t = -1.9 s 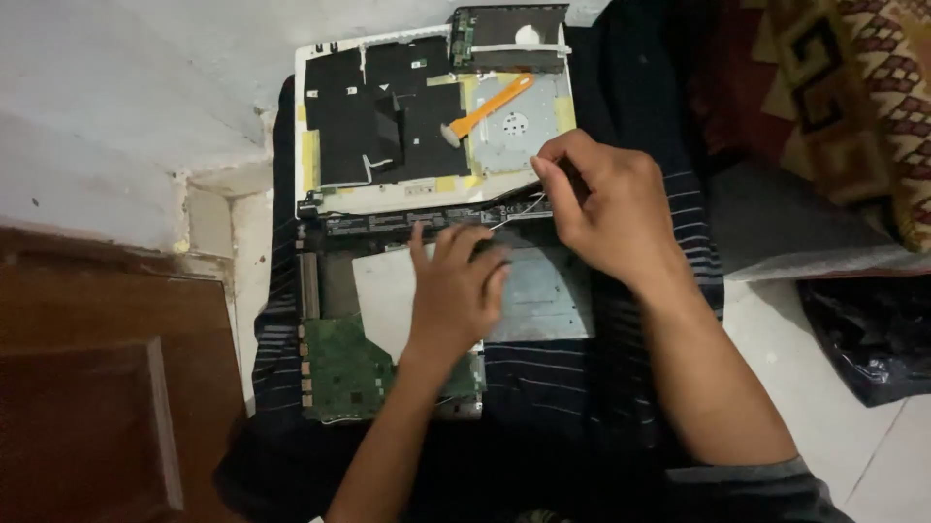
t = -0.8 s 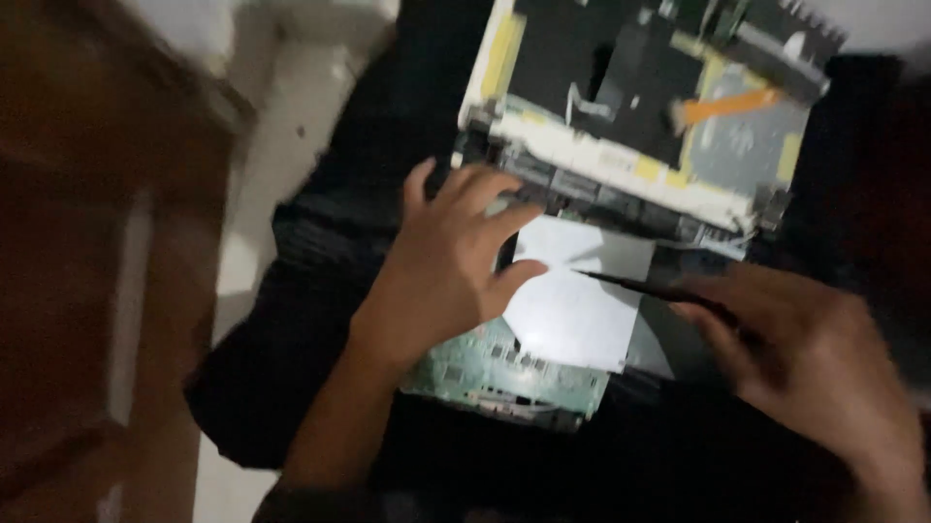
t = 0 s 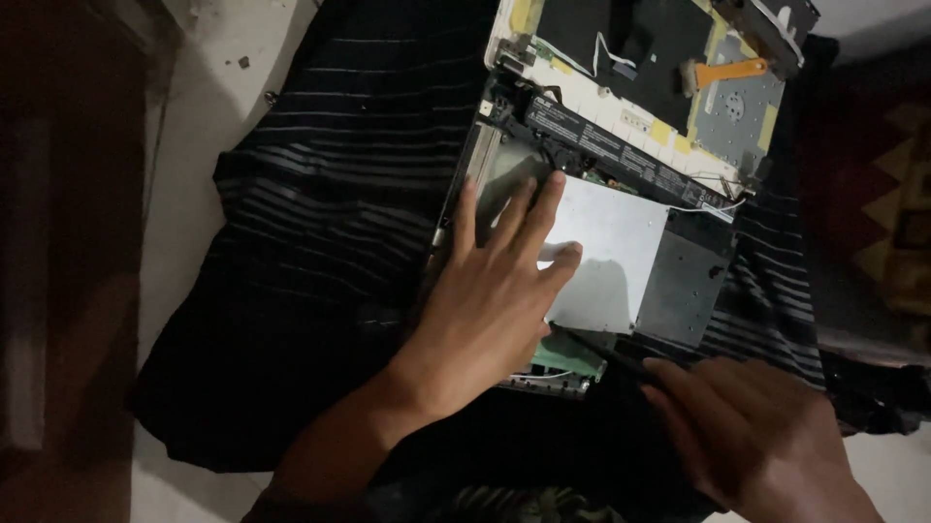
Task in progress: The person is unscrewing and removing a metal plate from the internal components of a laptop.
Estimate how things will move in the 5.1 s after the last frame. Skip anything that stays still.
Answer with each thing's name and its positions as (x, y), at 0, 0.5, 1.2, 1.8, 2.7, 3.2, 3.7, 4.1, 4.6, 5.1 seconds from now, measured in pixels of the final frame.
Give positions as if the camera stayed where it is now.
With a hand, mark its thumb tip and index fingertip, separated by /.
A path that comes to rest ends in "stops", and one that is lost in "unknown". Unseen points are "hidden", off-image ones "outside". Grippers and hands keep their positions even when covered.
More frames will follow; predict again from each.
black screwdriver: (618, 359) (625, 350) (629, 331) (632, 323) (644, 323) (643, 324) (641, 324) (636, 319) (641, 323) (647, 324)
left hand: (535, 318)/(574, 247) (557, 322)/(568, 249) (542, 310)/(587, 260) (553, 298)/(590, 257) stops
right hand: (647, 399)/(649, 370) (644, 386)/(682, 416) (645, 368)/(666, 372) (630, 385)/(658, 358) (657, 380)/(674, 326) (649, 390)/(661, 326) (650, 404)/(656, 334) (693, 377)/(653, 322) (654, 384)/(661, 332) (693, 374)/(687, 344)

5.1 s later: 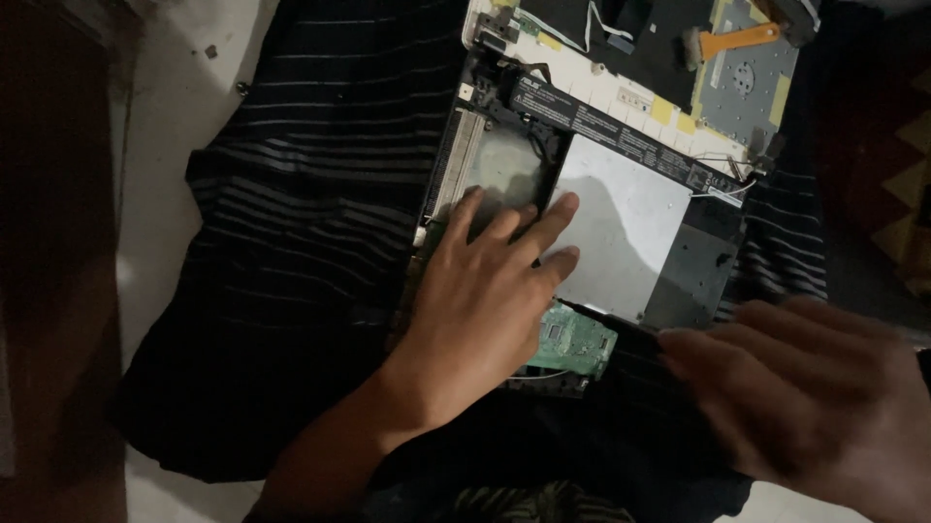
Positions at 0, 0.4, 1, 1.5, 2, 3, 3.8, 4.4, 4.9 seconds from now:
black screwdriver: (628, 328) (726, 303) (777, 301) (807, 322) (821, 315) (753, 356) (724, 354) (714, 354) (705, 346)
left hand: (532, 298)/(571, 253) (543, 308)/(567, 257) (648, 291)/(654, 256) (656, 258)/(673, 258) (686, 242)/(675, 238) (622, 328)/(673, 267) (619, 323)/(659, 260) (615, 323)/(656, 259) (614, 328)/(644, 264)
right hand: (677, 384)/(670, 351) (820, 356)/(793, 323) (800, 321)/(799, 309) (825, 342)/(821, 330) (836, 334)/(834, 320) (763, 370)/(770, 356) (737, 378)/(742, 363) (724, 380)/(742, 362) (731, 403)/(715, 371)

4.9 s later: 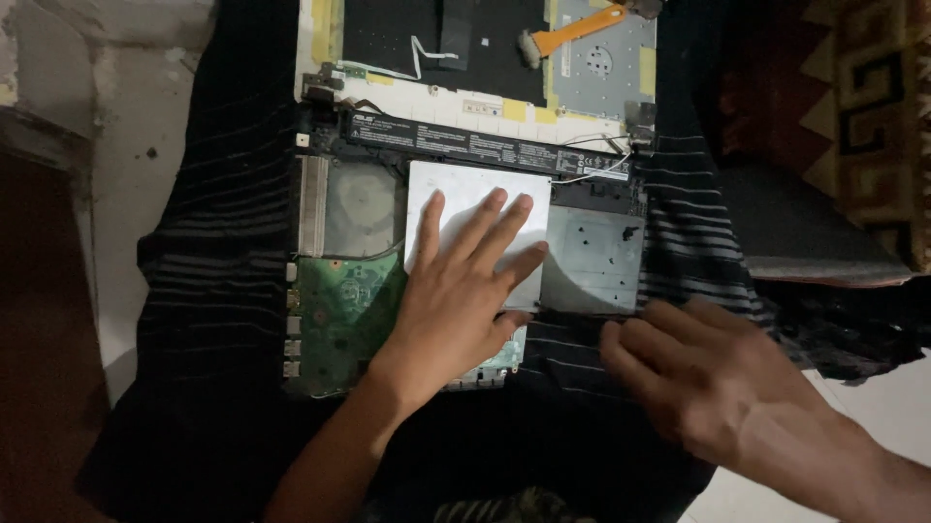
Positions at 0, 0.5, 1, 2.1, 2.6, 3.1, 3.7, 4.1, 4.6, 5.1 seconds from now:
black screwdriver: (596, 321) (592, 320) (592, 322) (585, 319) (580, 315) (577, 315) (579, 317) (593, 317) (596, 311) (595, 309)
right hand: (631, 372)/(607, 343) (608, 349)/(605, 322) (596, 370)/(602, 325) (601, 372)/(589, 317) (620, 351)/(592, 315) (649, 347)/(590, 305) (632, 355)/(593, 321) (616, 342)/(608, 316) (651, 337)/(632, 309) (641, 333)/(626, 309)

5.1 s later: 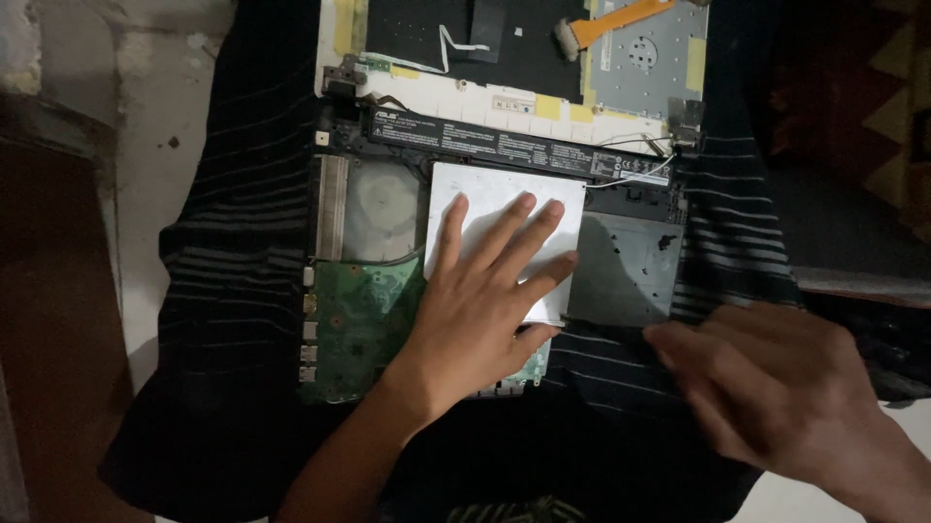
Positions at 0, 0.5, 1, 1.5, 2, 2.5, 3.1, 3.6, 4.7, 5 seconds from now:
black screwdriver: (623, 331) (619, 333) (622, 338) (619, 336) (616, 336) (618, 342) (606, 347) (629, 331) (706, 314) (743, 296)
left hand: (556, 330)/(572, 263) (556, 330)/(573, 264) (553, 330)/(573, 262) (553, 334)/(570, 264) (550, 333)/(570, 261) (552, 332)/(571, 264) (546, 336)/(572, 265) (559, 333)/(574, 264) (583, 295)/(573, 299) (620, 271)/(614, 264)
right hand: (672, 361)/(657, 335) (663, 361)/(654, 339) (670, 379)/(659, 352) (657, 366)/(650, 345) (648, 363)/(647, 342) (645, 389)/(644, 358) (627, 397)/(628, 360) (676, 361)/(660, 341) (751, 326)/(733, 313) (778, 310)/(766, 296)

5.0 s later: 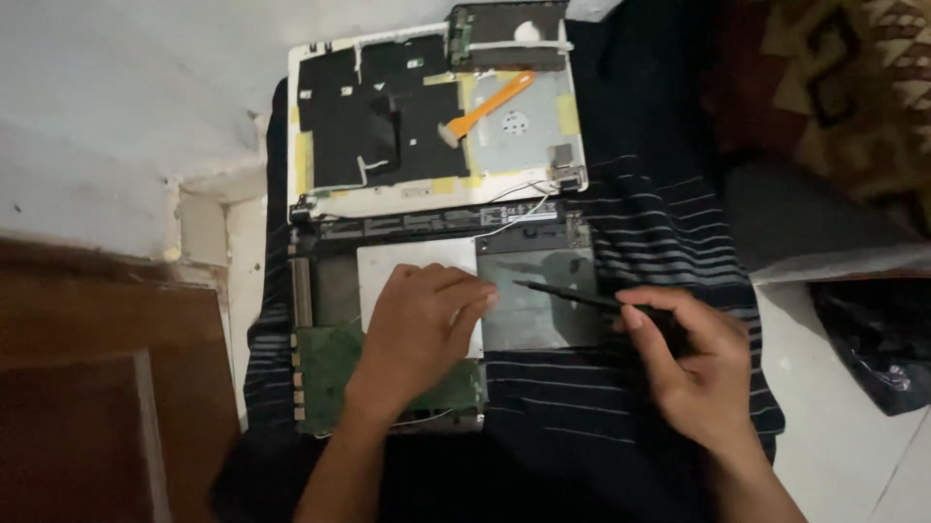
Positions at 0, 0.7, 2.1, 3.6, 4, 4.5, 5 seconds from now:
black screwdriver: (596, 301) (596, 290) (563, 288) (596, 297) (594, 301) stops
left hand: (489, 299)/(496, 293) (494, 288)/(498, 280) (392, 309)/(394, 294) (527, 382)/(511, 379) (533, 346)/(524, 334) (502, 290)/(522, 274) (493, 308)/(498, 292)
right hand: (628, 308)/(621, 296) (620, 298)/(610, 286) (592, 297)/(584, 286) (634, 303)/(622, 294) (630, 310)/(619, 298) stops

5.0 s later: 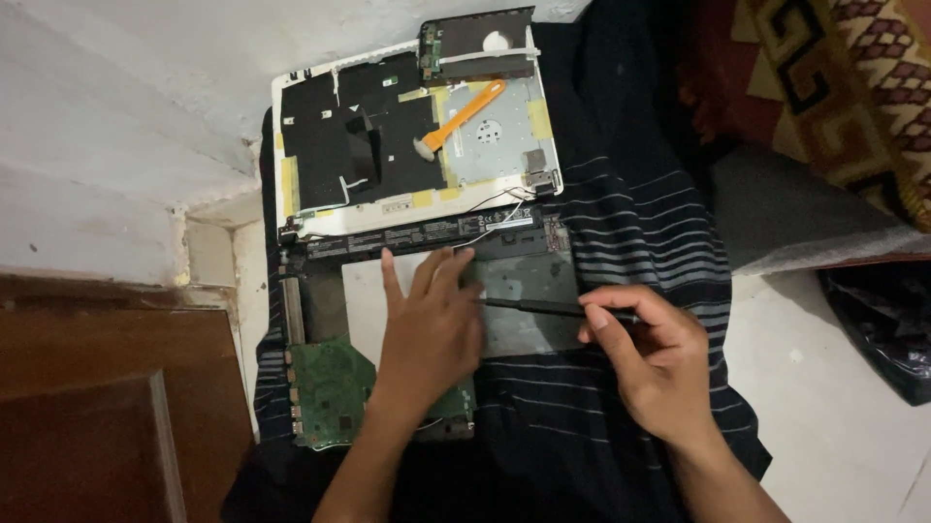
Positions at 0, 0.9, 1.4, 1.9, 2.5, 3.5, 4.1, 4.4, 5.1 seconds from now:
black screwdriver: (560, 308) (556, 313) (555, 315) (553, 316) (572, 308) (559, 318) (632, 293) (616, 292) (602, 304)
small metal bracket: hidden hidden (480, 293) (484, 281) (487, 268) (489, 269) (486, 269) (486, 269) hidden
left hand: (473, 314)/(478, 298) (495, 325)/(492, 319) (472, 305)/(475, 296) (472, 295)/(473, 292) (488, 299)/(487, 291) (483, 294)/(486, 287) (486, 300)/(485, 296) (513, 304)/(499, 294) (516, 285)/(508, 280)
right hand: (592, 313)/(582, 303) (590, 314)/(577, 308) (586, 314)/(575, 309) (582, 316)/(572, 311) (619, 305)/(607, 306) (598, 311)/(587, 314) (692, 298)/(682, 303) (680, 295)/(668, 301) (667, 297)/(652, 303)

